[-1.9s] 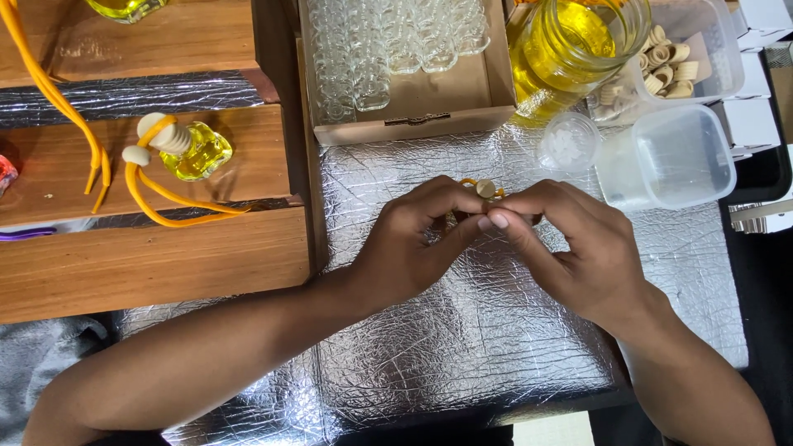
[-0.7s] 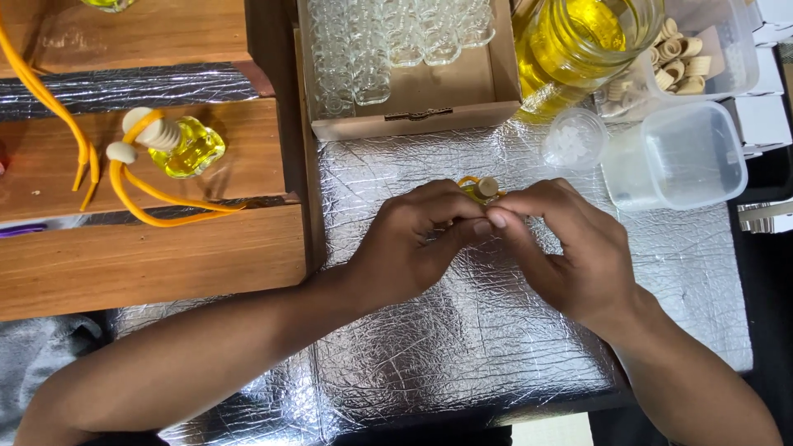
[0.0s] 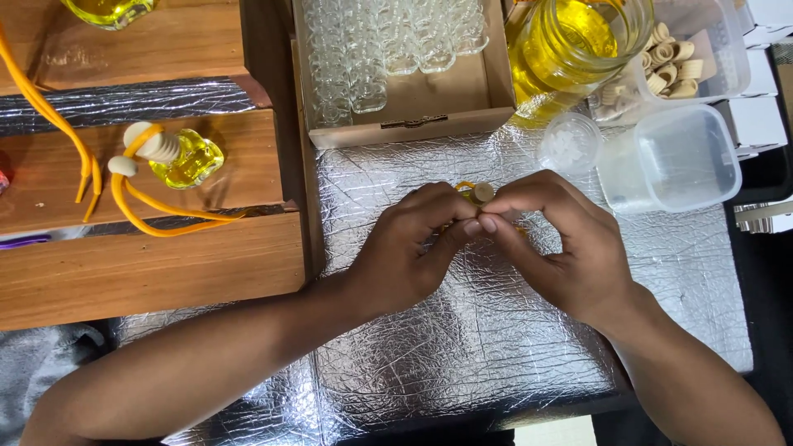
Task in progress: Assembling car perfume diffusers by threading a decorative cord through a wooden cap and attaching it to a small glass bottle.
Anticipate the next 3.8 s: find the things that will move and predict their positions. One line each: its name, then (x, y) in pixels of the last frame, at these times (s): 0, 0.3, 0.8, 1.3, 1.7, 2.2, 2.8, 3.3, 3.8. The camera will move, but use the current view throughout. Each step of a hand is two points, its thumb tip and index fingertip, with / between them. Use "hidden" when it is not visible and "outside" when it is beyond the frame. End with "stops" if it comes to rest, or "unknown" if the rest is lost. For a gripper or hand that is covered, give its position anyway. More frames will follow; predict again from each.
right hand: (487, 225)/(490, 208) (486, 225)/(487, 203) (487, 220)/(490, 209) (495, 219)/(505, 194) (493, 222)/(499, 204) (505, 209)/(513, 211) (497, 220)/(504, 215) (499, 218)/(509, 214) (528, 207)/(544, 212)

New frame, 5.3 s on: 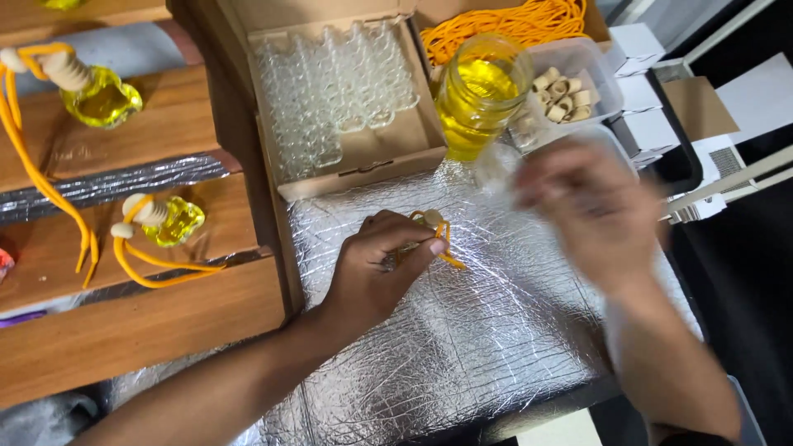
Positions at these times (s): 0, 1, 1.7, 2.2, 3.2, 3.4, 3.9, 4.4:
small wooden bead: hidden hidden hidden hidden hidden hidden (556, 124) (470, 203)
right hand: (537, 193)/(527, 183) (551, 115)/(545, 101) (560, 117)/(548, 126) (556, 115)/(528, 123) (546, 117)/(566, 132) (560, 127)/(566, 142) (571, 122)/(565, 126) (479, 217)/(483, 200)

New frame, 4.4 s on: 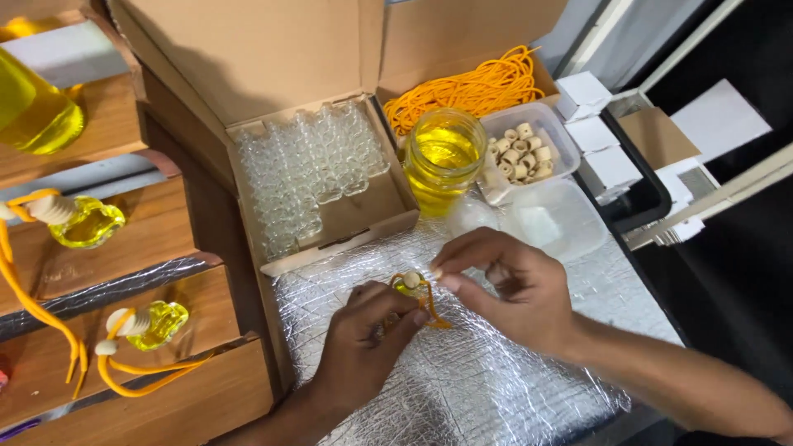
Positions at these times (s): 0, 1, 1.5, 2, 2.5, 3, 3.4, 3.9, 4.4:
small wooden bead: (436, 274) (423, 294) (424, 292) (426, 293) (425, 292) (424, 296) (420, 299) (423, 301) (423, 305)
right hand: (446, 286)/(447, 270) (434, 304)/(430, 291) (437, 305)/(431, 291) (438, 306)/(433, 290) (436, 305)/(433, 292) (433, 306)/(422, 290) (429, 308)/(416, 291) (433, 303)/(428, 298) (432, 310)/(427, 303)

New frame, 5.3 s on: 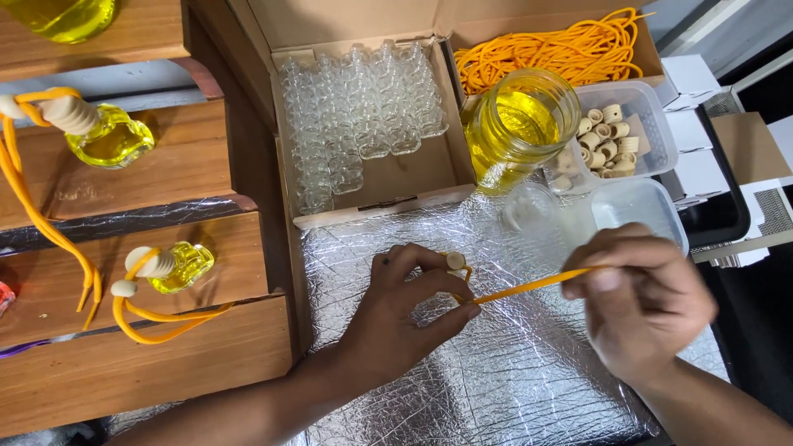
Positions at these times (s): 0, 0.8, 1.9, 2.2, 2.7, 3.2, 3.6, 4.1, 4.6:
small glass perfume bottle with wooden cap: (450, 265) (443, 268) (432, 269) (442, 274) (439, 284) (443, 283) (449, 284) (440, 276) (442, 282)
orange cord: (527, 286) (504, 346) (505, 267) (500, 273) (500, 276) (521, 279) (516, 291) (511, 300) (529, 340)
small wooden bead: (471, 304) (453, 296) (471, 263) (477, 266) (473, 276) (478, 276) hidden hidden hidden
left hand: (473, 315)/(470, 300) (411, 297)/(456, 262) (438, 283)/(446, 265) (443, 287)/(454, 263) (457, 291)/(462, 273) (448, 289)/(452, 256) (450, 293)/(474, 276) (441, 286)/(457, 272) (445, 292)/(449, 272)
right hand: (597, 269)/(594, 265) (495, 293)/(503, 298) (493, 278)/(483, 297) (481, 291)/(468, 272) (487, 292)/(475, 285) (489, 277)/(480, 281) (481, 284)/(475, 298) (473, 302)/(469, 301) (475, 293)/(467, 302)

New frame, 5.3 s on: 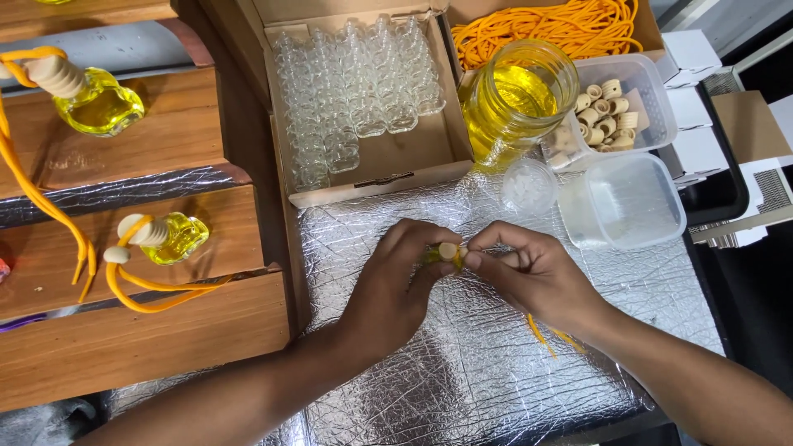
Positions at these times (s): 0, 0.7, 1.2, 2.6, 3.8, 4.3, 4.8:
small glass perfume bottle with wooden cap: (441, 254) (472, 233) (468, 246) (466, 238) (458, 247) (445, 232) (442, 219)
orange cord: (533, 322) (493, 299) (484, 309) (355, 248) (329, 242) (360, 232) (359, 227)
left hand: (445, 261)/(454, 235) (420, 234)/(426, 217) (445, 253)/(454, 237) (432, 244)/(437, 230) (436, 261)/(449, 258) (429, 261)/(423, 230) (440, 255)/(428, 232)
right hand: (476, 262)/(463, 263) (479, 254)/(471, 239) (480, 258)/(464, 246) (479, 252)/(464, 232) (467, 266)/(457, 238) (459, 253)/(468, 237) (459, 238)/(453, 209)

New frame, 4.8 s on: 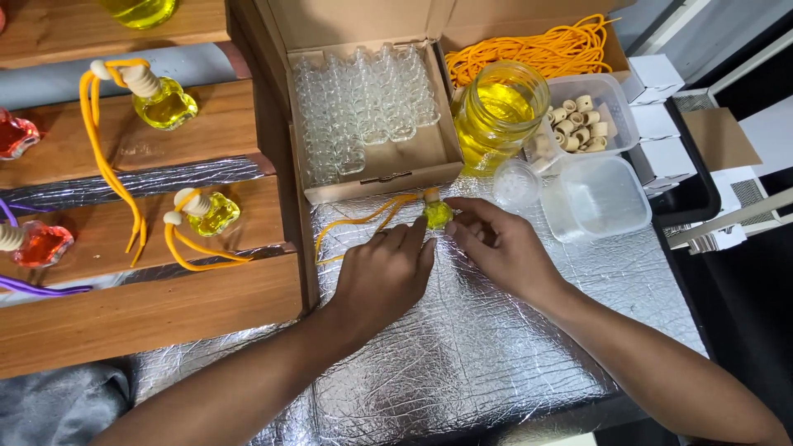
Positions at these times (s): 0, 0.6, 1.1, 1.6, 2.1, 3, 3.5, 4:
orange cord: (364, 219) (368, 228) (364, 239) (350, 238) (363, 213) (359, 215) stops
small wooden bead: hidden (428, 212) (426, 207) (423, 202) (420, 197) (413, 199) stops
left hand: (434, 241)/(425, 223) (436, 256)/(425, 223) (435, 258)/(420, 218) (422, 238)/(402, 205) (406, 224)/(416, 205) (439, 260)/(413, 202) (438, 261)/(410, 205) (445, 265)/(403, 209)
right hand: (452, 229)/(447, 205) (451, 229)/(452, 215) (448, 223)/(447, 185) (438, 224)/(431, 199) (444, 224)/(440, 202) stops

